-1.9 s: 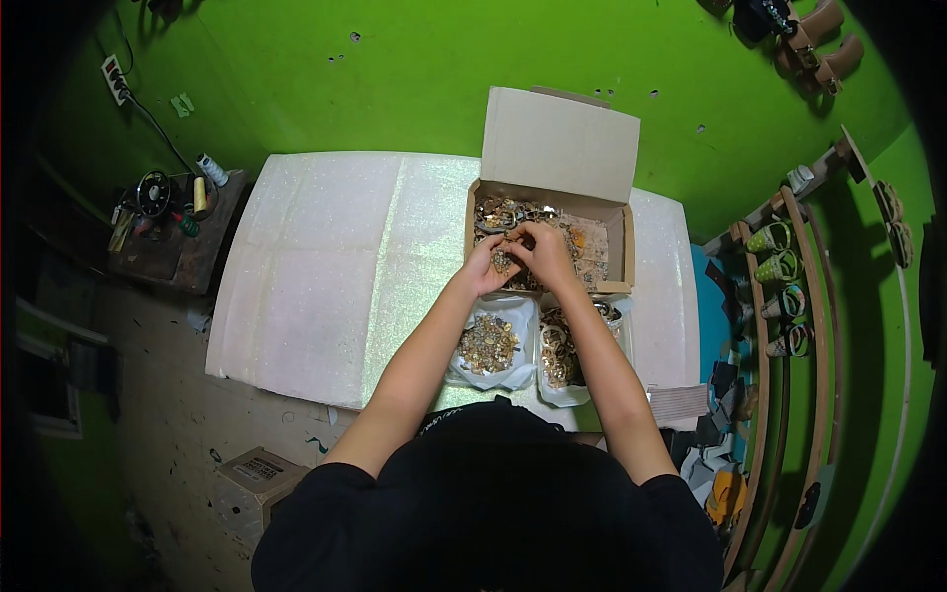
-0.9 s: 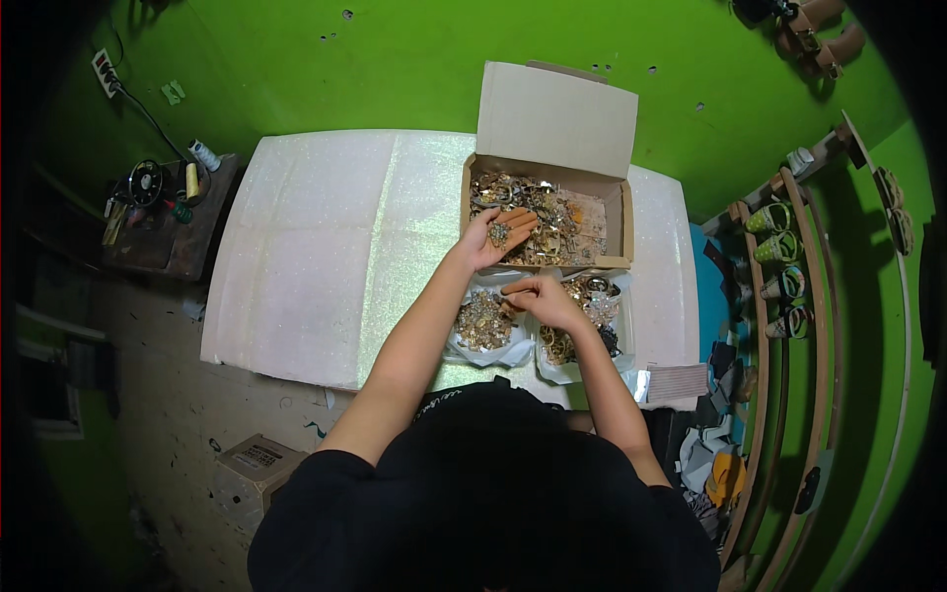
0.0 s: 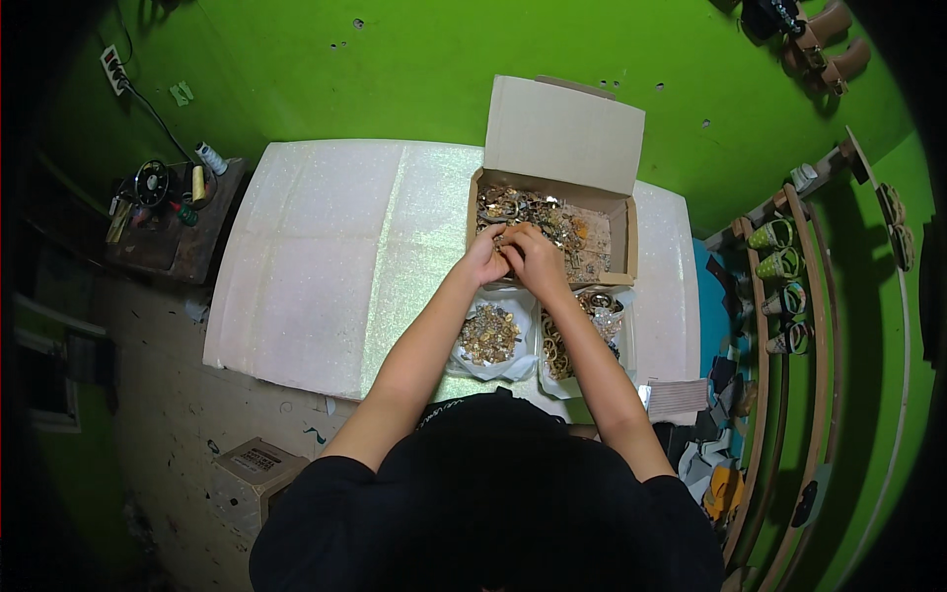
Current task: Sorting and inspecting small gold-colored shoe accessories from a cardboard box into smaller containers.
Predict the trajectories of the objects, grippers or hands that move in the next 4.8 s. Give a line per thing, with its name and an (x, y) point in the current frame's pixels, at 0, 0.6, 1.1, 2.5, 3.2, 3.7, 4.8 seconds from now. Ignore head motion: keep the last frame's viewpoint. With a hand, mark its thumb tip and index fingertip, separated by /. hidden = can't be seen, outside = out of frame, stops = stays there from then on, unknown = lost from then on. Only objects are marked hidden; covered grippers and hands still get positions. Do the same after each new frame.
left hand: (501, 224)/(526, 228) (517, 225)/(527, 228) stops
right hand: (507, 251)/(509, 243) (532, 228)/(535, 226) (531, 233)/(535, 231) (531, 238)/(536, 237) (532, 236)/(536, 232) (530, 238)/(533, 235) (536, 233)/(539, 230)

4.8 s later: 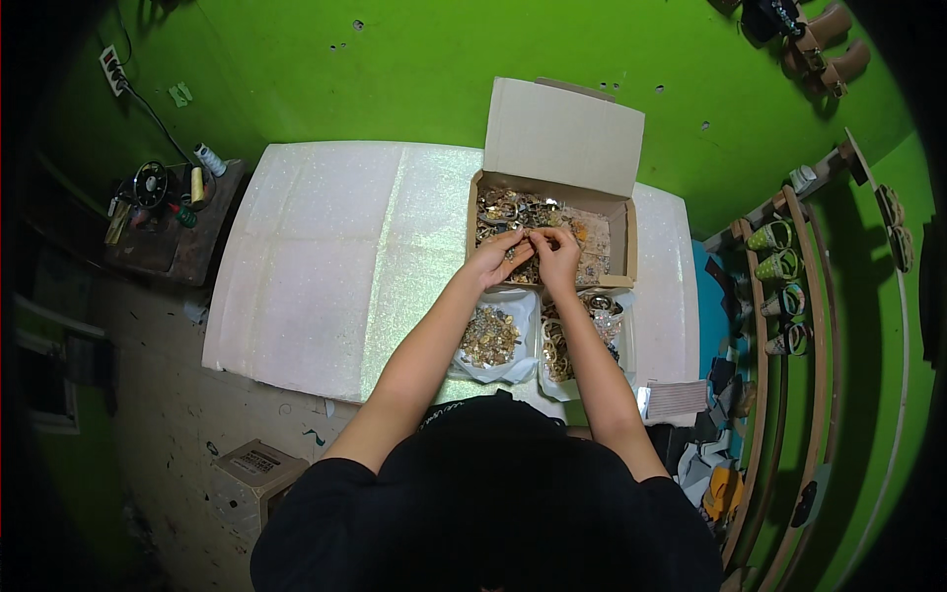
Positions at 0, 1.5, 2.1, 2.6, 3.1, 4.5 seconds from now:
right hand: (535, 236)/(538, 232) (534, 234)/(536, 230) (537, 236)/(539, 232) (528, 271)/(533, 273) (532, 233)/(533, 229) (534, 237)/(535, 234)

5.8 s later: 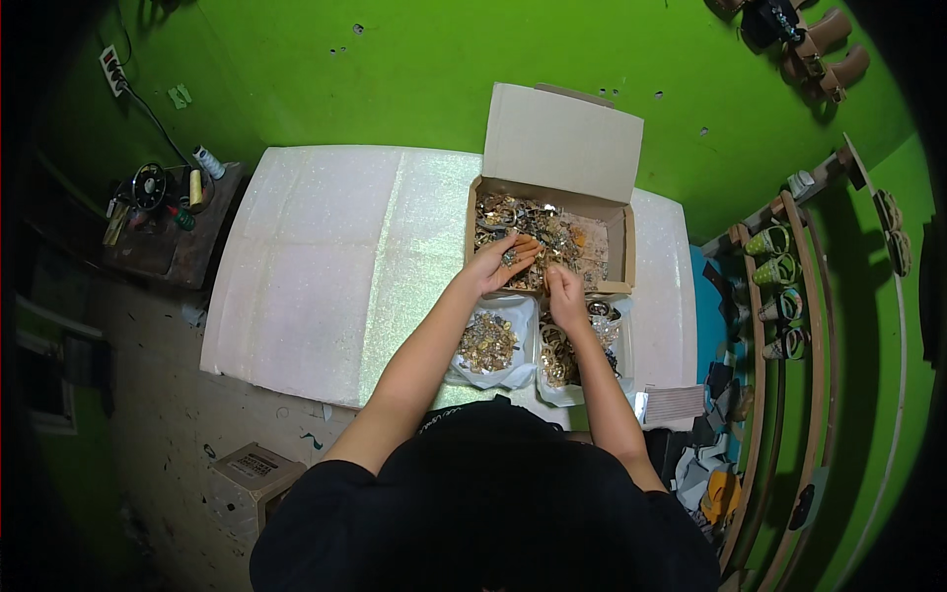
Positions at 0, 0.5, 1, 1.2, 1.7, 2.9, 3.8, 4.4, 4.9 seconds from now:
right hand: (549, 270)/(547, 285) (529, 246)/(531, 239) stops

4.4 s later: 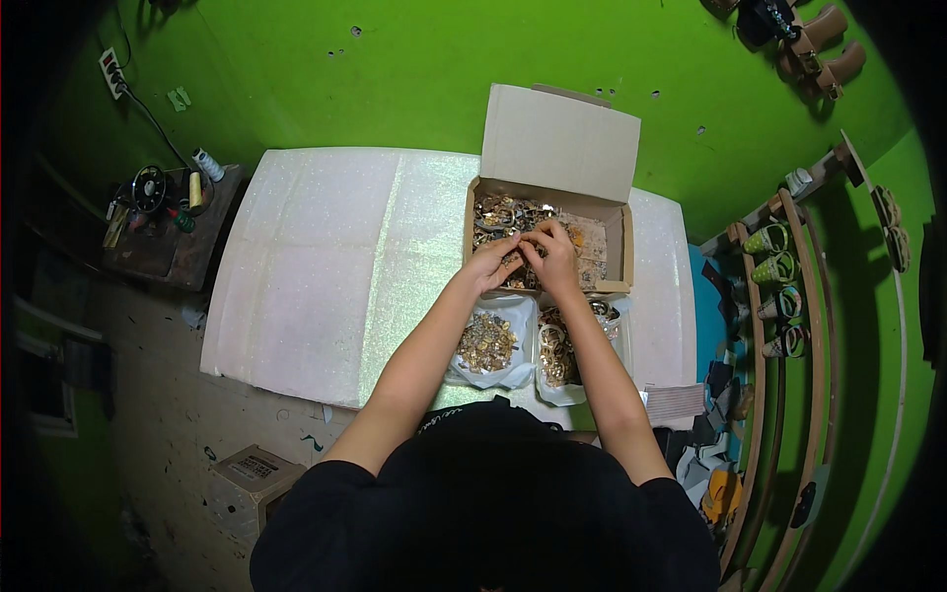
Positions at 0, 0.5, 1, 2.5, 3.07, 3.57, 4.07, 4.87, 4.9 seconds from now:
right hand: (526, 244)/(530, 237) (524, 242)/(530, 238) (527, 254)/(531, 251) (534, 243)/(537, 238) (516, 294)/(517, 290) (508, 265)/(509, 253) (508, 260)/(510, 253) (516, 247)/(513, 241) (516, 247)/(513, 241)

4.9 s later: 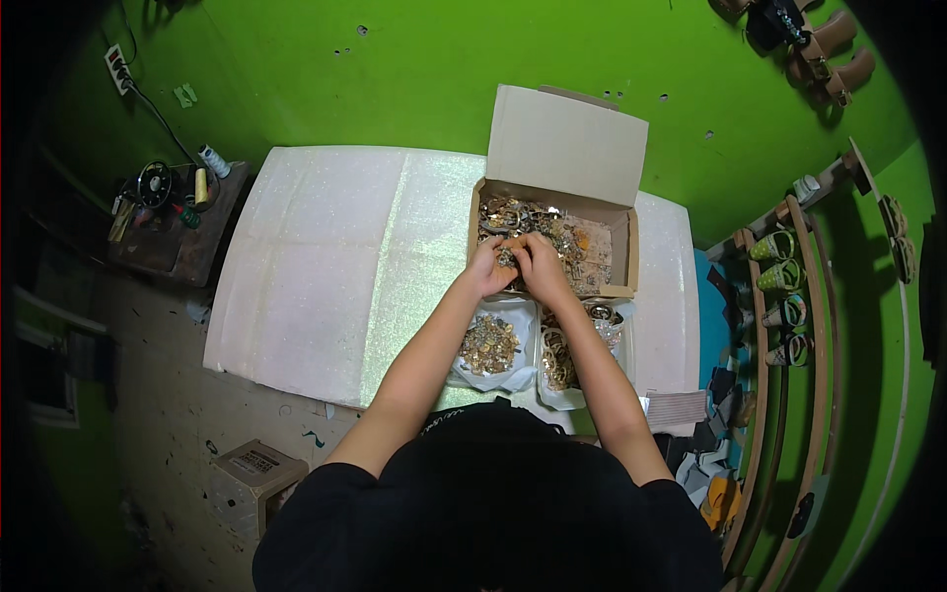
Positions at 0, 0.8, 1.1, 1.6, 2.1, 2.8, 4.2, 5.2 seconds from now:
right hand: (521, 249)/(518, 244) (510, 295)/(514, 288) (511, 259)/(510, 250) (518, 249)/(517, 246) (519, 291)/(514, 288) (516, 313)/(516, 300) (516, 311)/(515, 315) (535, 313)/(536, 314)

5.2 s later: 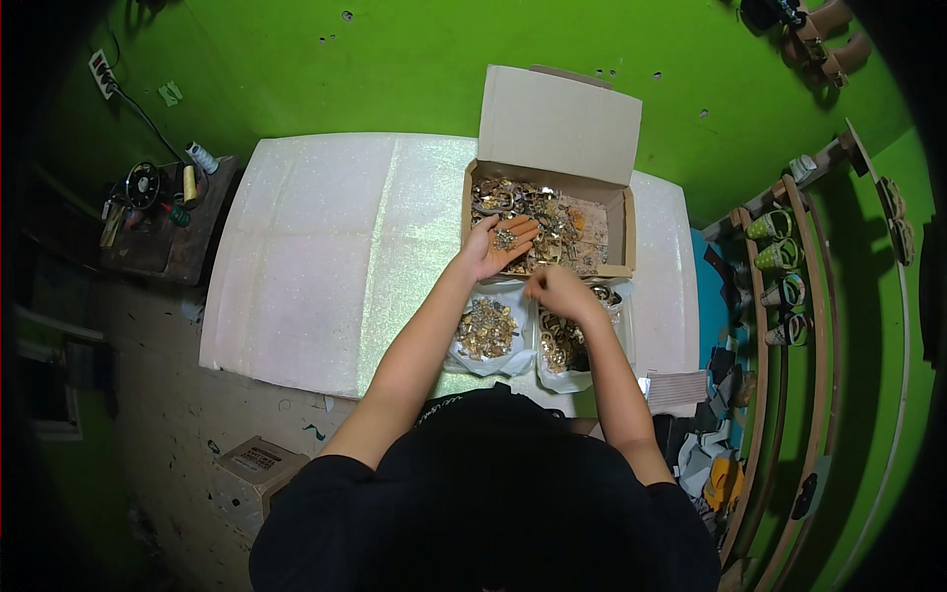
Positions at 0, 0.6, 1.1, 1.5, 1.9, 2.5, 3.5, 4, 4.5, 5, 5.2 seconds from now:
right hand: (532, 294)/(532, 296) (535, 322)/(535, 321) (517, 320)/(521, 318) (513, 324)/(517, 325) (509, 313)/(515, 311) (512, 334)/(512, 329) (525, 318)/(525, 316) (514, 324)/(515, 322) (517, 329)/(517, 323) (523, 246)/(527, 234) (514, 240)/(521, 236)

